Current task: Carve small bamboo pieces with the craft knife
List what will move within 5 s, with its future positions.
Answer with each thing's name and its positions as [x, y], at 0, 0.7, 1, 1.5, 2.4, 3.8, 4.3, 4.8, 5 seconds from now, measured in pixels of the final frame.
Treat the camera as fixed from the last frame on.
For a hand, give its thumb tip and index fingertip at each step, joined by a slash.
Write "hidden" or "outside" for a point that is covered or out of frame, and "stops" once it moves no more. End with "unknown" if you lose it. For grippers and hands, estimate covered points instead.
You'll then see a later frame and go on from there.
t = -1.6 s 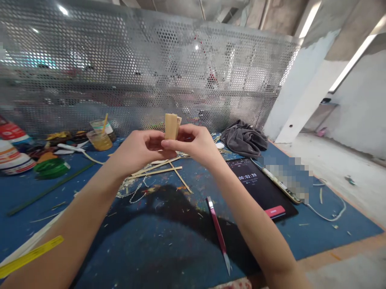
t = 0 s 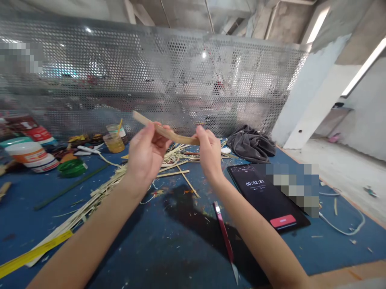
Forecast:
flat bamboo piece: [167, 133] [165, 135] [174, 135] [173, 144] [187, 156] [167, 168] [181, 177] [155, 188] [156, 192]
left hand: [157, 122]/[161, 127] [156, 117]/[158, 125] [175, 136]/[175, 135] [169, 127]/[171, 135] [191, 143]/[189, 148] [166, 141]/[164, 157] [146, 132]/[152, 155] [132, 126]/[143, 151] [139, 127]/[146, 152]
right hand: [198, 127]/[192, 142] [181, 145]/[186, 150] [187, 137]/[196, 149] [182, 135]/[189, 158] [191, 136]/[194, 163] [160, 170]/[180, 192] [194, 134]/[194, 143] [181, 141]/[180, 164] [176, 148]/[177, 168]

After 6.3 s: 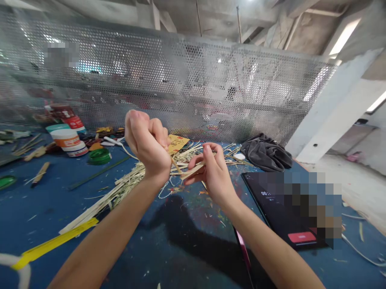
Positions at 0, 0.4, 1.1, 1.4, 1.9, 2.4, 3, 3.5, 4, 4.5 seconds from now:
flat bamboo piece: [188, 173] [178, 174] [177, 189] [174, 181] [200, 182] [189, 181] [182, 176] [170, 160] [159, 159] [154, 148]
left hand: [136, 109]/[150, 130] [128, 104]/[142, 124] [152, 105]/[160, 132] [142, 105]/[149, 125] [157, 124]/[167, 148] [152, 106]/[158, 133] [140, 102]/[147, 126] [116, 103]/[130, 122] [110, 100]/[128, 112] [144, 109]/[148, 123]
right hand: [204, 145]/[204, 150] [198, 149]/[202, 157] [184, 164]/[183, 170] [186, 158]/[186, 158] [214, 144]/[209, 160] [212, 144]/[210, 171] [189, 158]/[194, 182] [172, 173]/[181, 167] [162, 193]/[154, 197] [219, 151]/[222, 129]

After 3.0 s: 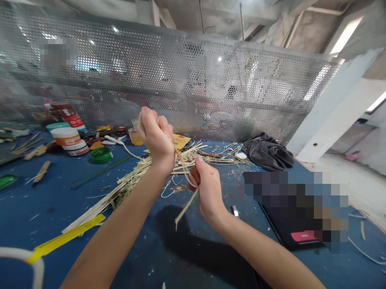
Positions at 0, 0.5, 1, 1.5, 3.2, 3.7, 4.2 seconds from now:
flat bamboo piece: [188, 175] [175, 159] [163, 158] [157, 147] [217, 151] [217, 155] hidden
left hand: [144, 100]/[151, 125] [121, 100]/[134, 121] [113, 98]/[131, 110] [146, 107]/[150, 122] [209, 155]/[204, 160] [203, 127]/[195, 90] [230, 158]/[230, 143]
right hand: [194, 157]/[199, 181] [176, 173]/[184, 166] [166, 192]/[159, 197] [224, 150]/[228, 128] [222, 153]/[228, 164] [224, 142]/[231, 137] [194, 202]/[188, 182]

